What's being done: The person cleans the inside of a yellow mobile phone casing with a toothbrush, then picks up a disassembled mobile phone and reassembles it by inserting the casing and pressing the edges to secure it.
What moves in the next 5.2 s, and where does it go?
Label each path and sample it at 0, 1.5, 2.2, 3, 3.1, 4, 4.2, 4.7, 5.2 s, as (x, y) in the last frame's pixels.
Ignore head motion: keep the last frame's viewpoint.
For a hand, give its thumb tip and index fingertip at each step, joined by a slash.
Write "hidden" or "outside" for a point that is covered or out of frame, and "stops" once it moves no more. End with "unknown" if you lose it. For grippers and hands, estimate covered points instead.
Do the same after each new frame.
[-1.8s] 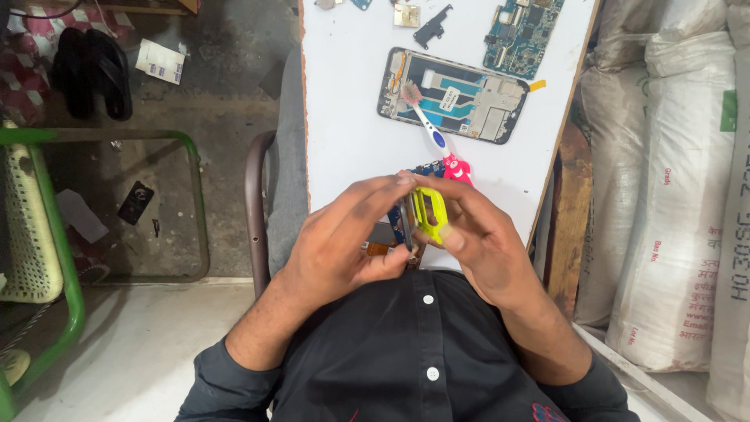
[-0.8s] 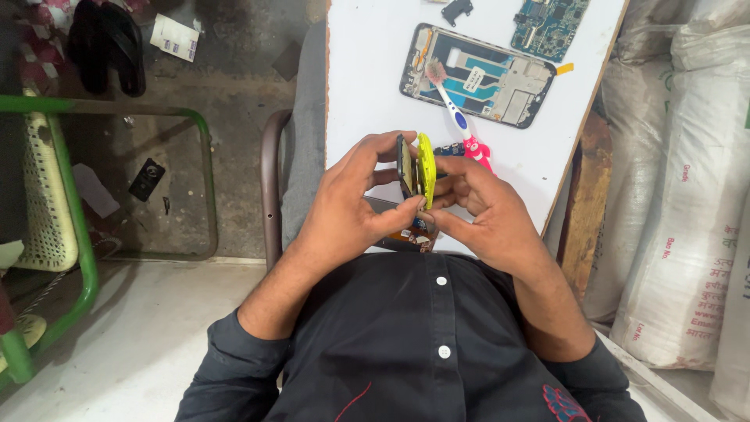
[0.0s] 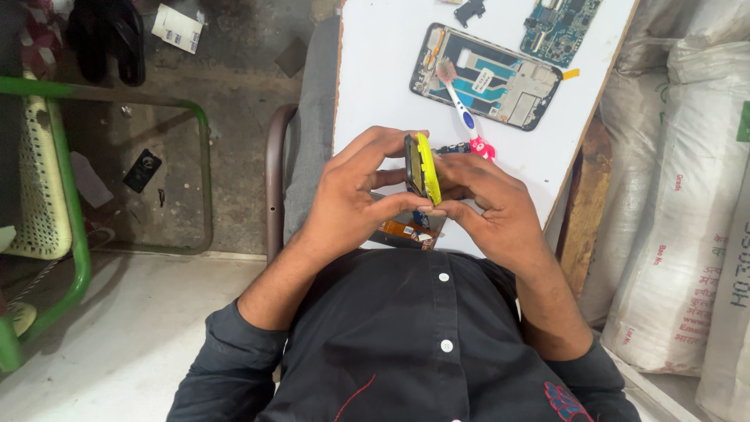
yellow phone casing: (429, 169) (427, 162) (427, 167) (431, 178) (433, 180) (466, 272) (453, 282) (468, 261) (462, 259)
black keypad phone body: (414, 166) (411, 159) (415, 165) (424, 178) (424, 180) (435, 258) (433, 261) (452, 253) (443, 255)
left hand: (429, 204)/(425, 140) (424, 188)/(416, 133) (423, 194)/(417, 133) (429, 209)/(432, 147) (432, 210)/(433, 149) (427, 291)/(453, 239) (428, 294)/(455, 250) (448, 277)/(466, 249) (450, 275)/(457, 250)
right hand: (437, 206)/(436, 165) (443, 221)/(440, 177) (440, 217)/(438, 186) (430, 233)/(445, 149) (430, 234)/(444, 149) (462, 298)/(454, 250) (483, 299)/(475, 264) (496, 281)/(490, 245) (491, 261)/(477, 245)

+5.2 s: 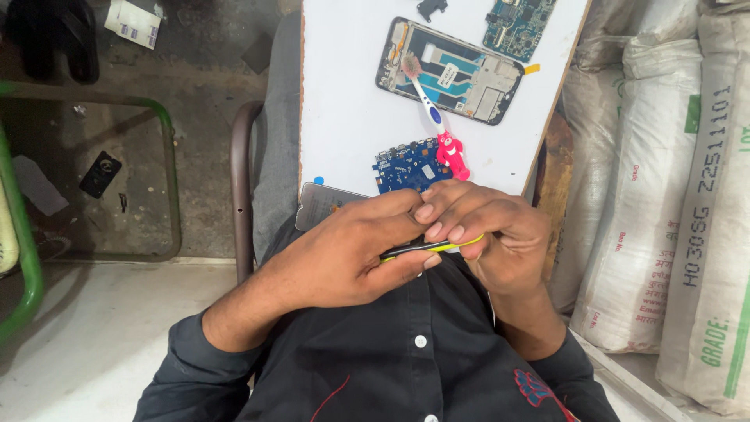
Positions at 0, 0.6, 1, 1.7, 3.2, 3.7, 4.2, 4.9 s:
yellow phone casing: (441, 247) (452, 239) (438, 230) (427, 230) (427, 176) (445, 141) (448, 142) (434, 149)
black keypad phone body: (422, 244) (447, 233) (440, 224) (450, 222) (430, 189) (446, 164) (450, 168) (440, 175)
left hand: (429, 265)/(435, 239) (448, 258)/(456, 213) (440, 249)/(445, 219) (439, 243)/(442, 216) (422, 228)/(431, 215) (413, 198)/(405, 126) (423, 206)/(415, 126) (414, 204)/(411, 140)
right hand: (470, 249)/(455, 234) (509, 246)/(497, 221) (489, 237)/(481, 216) (459, 230)/(470, 216) (494, 181)/(471, 134) (504, 163)/(503, 126) (501, 168)/(510, 124) (466, 194)/(503, 145)

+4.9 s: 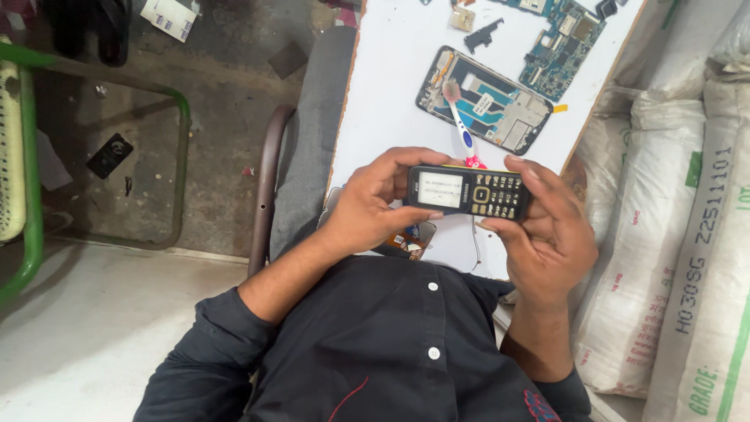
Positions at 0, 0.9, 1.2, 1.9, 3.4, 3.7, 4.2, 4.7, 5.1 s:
yellow phone casing: (463, 168) (474, 167) (476, 195) (467, 236) (477, 242) (482, 241) (503, 244) (503, 249) (511, 257)
black keypad phone body: (466, 192) (476, 187) (474, 208) (469, 247) (475, 253) (480, 253) (503, 259) (502, 265) (511, 269)
left hand: (438, 216)/(443, 156) (430, 194)/(442, 170) (435, 207)/(446, 186) (431, 236)/(457, 212) (452, 253)/(455, 233) (455, 252)/(457, 232) (472, 266)/(473, 245) (482, 275)/(486, 256) (483, 275)/(485, 255)
right hand: (488, 212)/(528, 171) (504, 205)/(538, 163) (508, 213)/(514, 192) (472, 257)/(494, 235) (519, 270)/(516, 246) (529, 273)/(517, 242) (564, 263)/(538, 238) (574, 256)/(551, 251) (554, 275)/(553, 247)

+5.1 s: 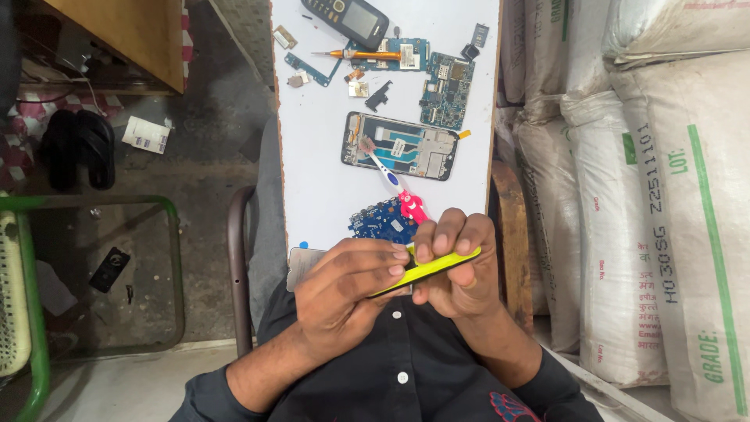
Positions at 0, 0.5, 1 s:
yellow phone casing: (424, 267) (411, 272) (402, 253)
black keypad phone body: (427, 278) (408, 284) (403, 261)
left hand: (405, 288)/(395, 271) (408, 287)/(396, 271) (380, 270)/(368, 245)
right hand: (464, 274)/(461, 250) (468, 271)/(465, 251) (449, 264)/(442, 241)

